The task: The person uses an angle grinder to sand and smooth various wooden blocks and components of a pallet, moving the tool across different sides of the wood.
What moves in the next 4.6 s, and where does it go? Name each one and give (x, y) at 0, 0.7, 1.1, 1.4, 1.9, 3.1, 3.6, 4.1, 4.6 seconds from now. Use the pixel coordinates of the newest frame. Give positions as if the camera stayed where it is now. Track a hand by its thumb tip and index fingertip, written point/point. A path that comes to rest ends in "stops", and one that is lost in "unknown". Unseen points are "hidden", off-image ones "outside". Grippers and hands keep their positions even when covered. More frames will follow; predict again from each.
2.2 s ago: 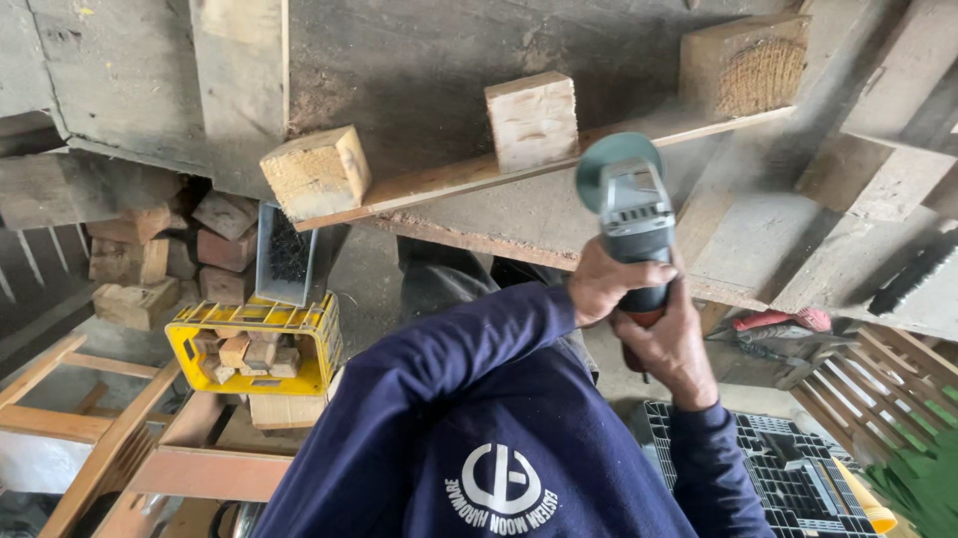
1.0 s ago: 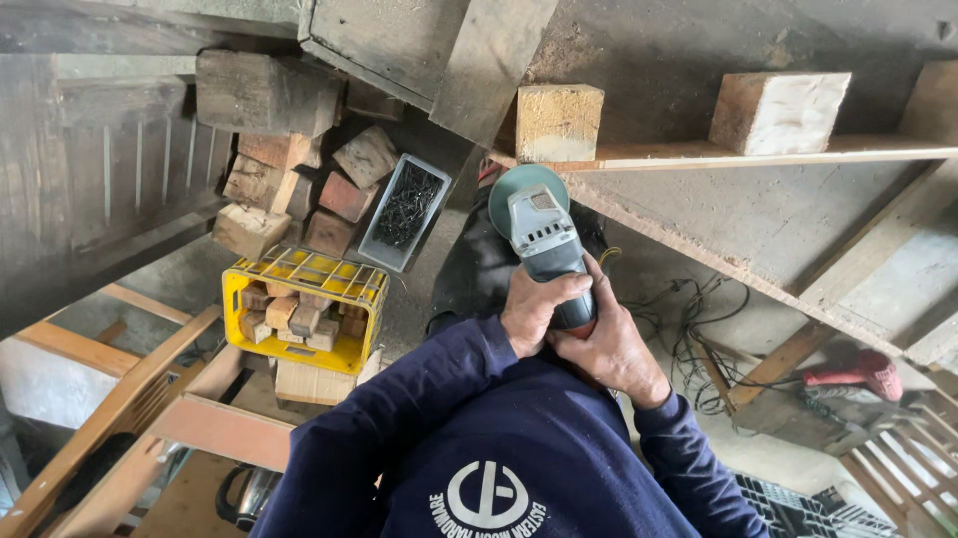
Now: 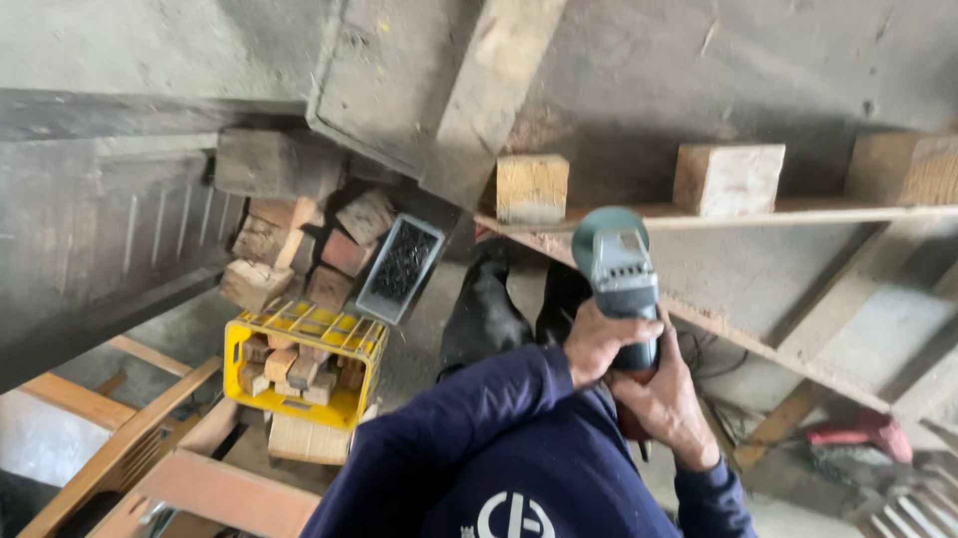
angle grinder: (624, 299) (561, 264) (557, 260) (546, 247) (523, 270) (570, 233) (576, 270) (580, 260) (569, 270)
left hand: (656, 329)/(653, 307) (591, 284)/(594, 276) (589, 276)/(590, 269) (572, 262)/(577, 253) (553, 282)/(560, 268) (598, 253)/(601, 249) (612, 291)/(611, 275) (614, 278)/(616, 267) (604, 289)/(608, 275)
right hand: (608, 372)/(648, 297) (562, 349)/(596, 281) (551, 339)/(585, 273) (543, 333)/(582, 265) (517, 339)/(552, 260) (563, 318)/(594, 261) (567, 339)/(602, 275) (577, 338)/(608, 279) (568, 345)/(606, 275)

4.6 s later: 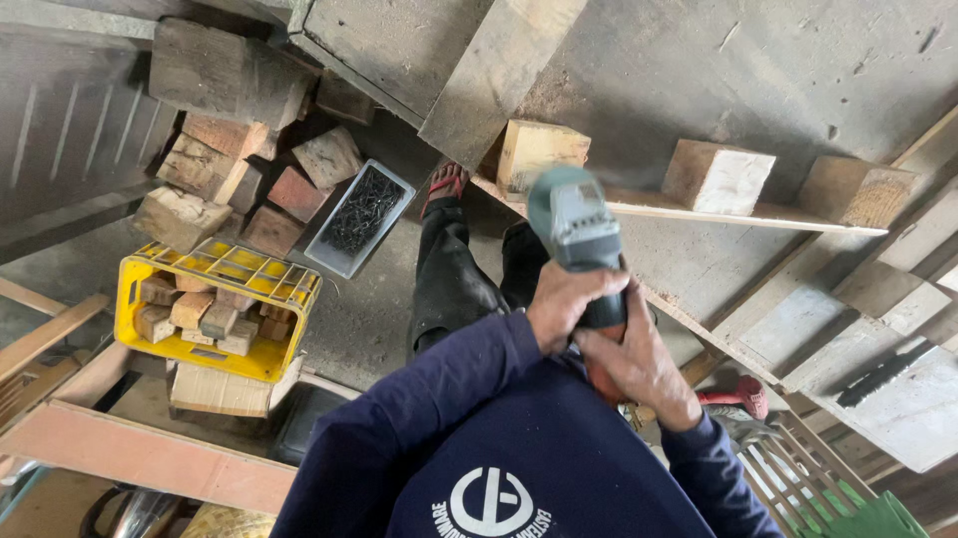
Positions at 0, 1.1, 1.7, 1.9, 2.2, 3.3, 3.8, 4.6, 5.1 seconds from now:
angle grinder: (585, 257) (554, 269) (558, 274) (562, 282) (619, 272) (584, 256) (613, 282) (844, 308) (909, 302)
left hand: (622, 281)/(621, 267) (586, 285)/(588, 271) (590, 289)/(592, 276) (592, 297)/(594, 281) (643, 302)/(646, 288) (603, 278)/(607, 264) (630, 308)/(634, 295) (858, 333)/(845, 320) (934, 328)/(915, 313)
right hand: (580, 332)/(615, 266) (554, 345)/(589, 267) (555, 346)/(590, 269) (560, 346)/(598, 275) (584, 341)/(633, 280) (562, 329)/(622, 253) (590, 344)/(653, 280) (825, 362)/(875, 314) (890, 355)/(939, 307)

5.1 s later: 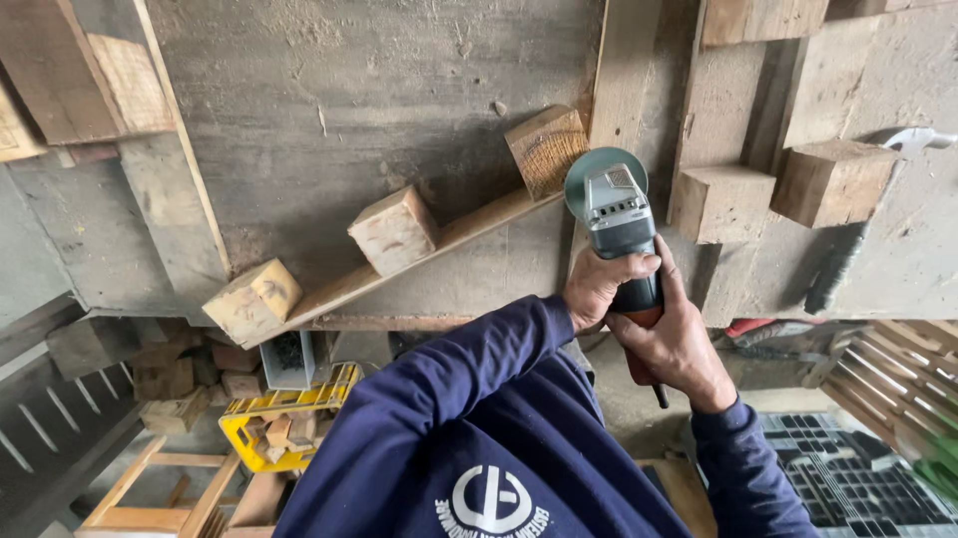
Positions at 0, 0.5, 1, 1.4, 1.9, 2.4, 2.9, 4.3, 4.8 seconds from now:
angle grinder: (623, 244) (593, 225) (593, 226) (602, 218) (612, 217) (617, 237) (584, 227) (580, 206) (565, 235)
left hand: (654, 262)/(651, 244) (627, 236)/(621, 226) (630, 238)/(626, 220) (638, 234)/(635, 224) (643, 234)/(641, 226) (654, 248)/(654, 243) (616, 240)/(610, 226) (609, 214)/(610, 208) (600, 248)/(601, 240)
right hand: (613, 316)/(664, 229) (588, 310)/(627, 223) (587, 298)/(626, 210) (598, 299)/(636, 212) (609, 300)/(648, 221) (615, 314)/(654, 231) (588, 308)/(622, 221) (588, 297)/(622, 225) (567, 314)/(596, 219)

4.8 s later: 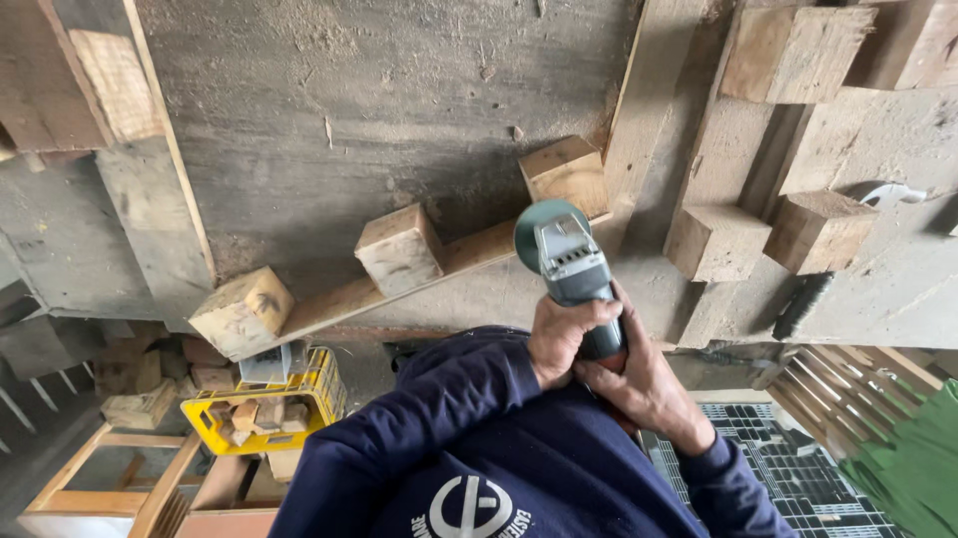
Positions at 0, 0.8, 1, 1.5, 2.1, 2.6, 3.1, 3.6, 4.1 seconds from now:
angle grinder: (579, 287) (597, 295) (604, 288) (596, 302) (632, 286) (613, 302) (597, 301) (592, 307) (612, 301)
left hand: (613, 305)/(612, 294) (633, 318)/(625, 295) (635, 311)/(629, 295) (629, 323)/(626, 308) (664, 312)/(662, 300) (645, 329)/(639, 310) (630, 333)/(624, 311) (622, 336)/(614, 311) (638, 334)/(631, 303)
right hand: (578, 367)/(610, 275) (594, 371)/(633, 285) (600, 370)/(636, 284) (592, 377)/(631, 288) (622, 362)/(661, 283) (602, 382)/(648, 300) (595, 375)/(631, 295) (589, 374)/(620, 297) (601, 365)/(640, 294)

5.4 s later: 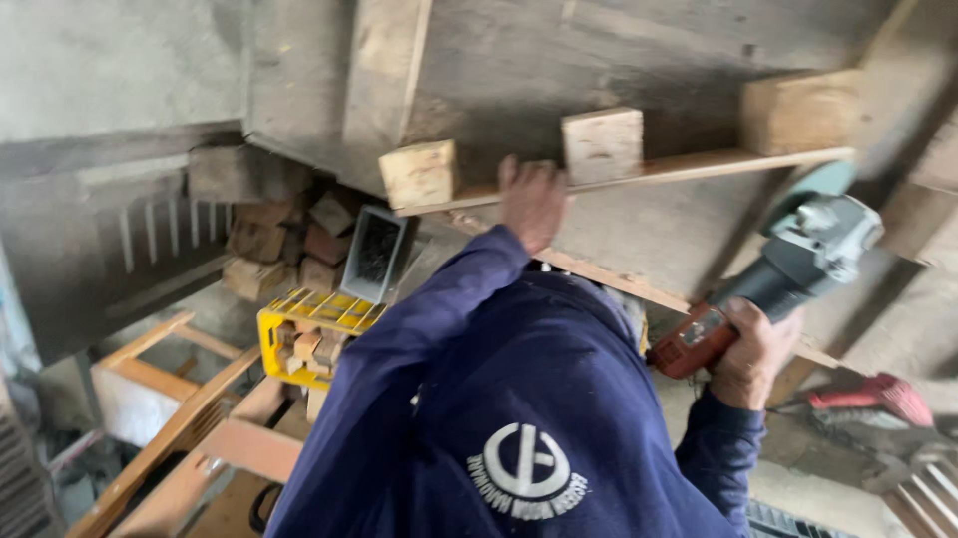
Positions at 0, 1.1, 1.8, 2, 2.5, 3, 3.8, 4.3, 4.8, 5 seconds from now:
angle grinder: (775, 278) (774, 296) (826, 248) (824, 230) (818, 159) (785, 141) (629, 264) (657, 344) (635, 336) (582, 314)
wooden plank with three blocks: (609, 172) outside outside outside outside outside (566, 53) (611, 113) stops
left hand: (559, 196)/(558, 181) (682, 52)/outside outside outside outside outside (480, 116)/(467, 109) (508, 132)/(502, 131) (460, 209)/(457, 205) (529, 328)/(537, 311)
right hand: (739, 302)/(751, 276) (739, 316)/(759, 289) (798, 262)/(806, 244) (800, 244)/(806, 225) (796, 173)/(802, 156) (764, 159)/(769, 138) (605, 290)/(628, 259) (630, 367)/(658, 327) (608, 363)/(633, 316) (562, 349)/(581, 296)

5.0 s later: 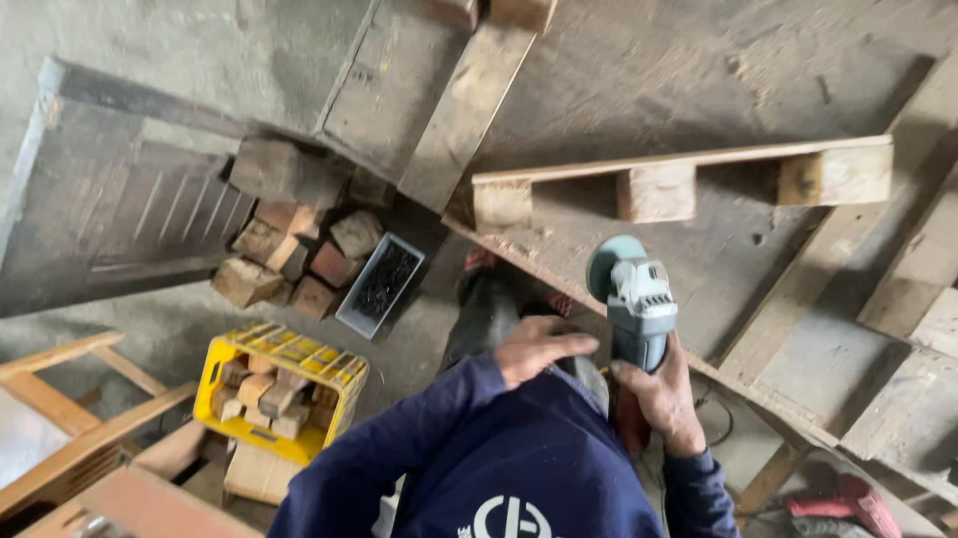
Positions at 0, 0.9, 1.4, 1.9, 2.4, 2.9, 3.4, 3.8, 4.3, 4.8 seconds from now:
angle grinder: (638, 333) (523, 249) (513, 243) (496, 243) (525, 242) (503, 228) (552, 227) (509, 232) (509, 232) (520, 247)
left hand: (586, 338)/(587, 330) (543, 267)/(549, 259) (532, 260)/(540, 253) (516, 259)/(524, 253) (544, 262)/(549, 254) (522, 247)/(533, 237) (565, 250)/(574, 237) (530, 250)/(538, 239) (530, 251)/(532, 239) (540, 268)/(545, 256)
right hand: (616, 366)/(634, 318) (503, 300)/(555, 245) (495, 293)/(544, 238) (482, 295)/(525, 235) (504, 291)/(552, 236) (495, 287)/(539, 220) (525, 272)/(574, 214) (501, 287)/(543, 221) (492, 284)/(534, 226) (498, 294)/(548, 242)

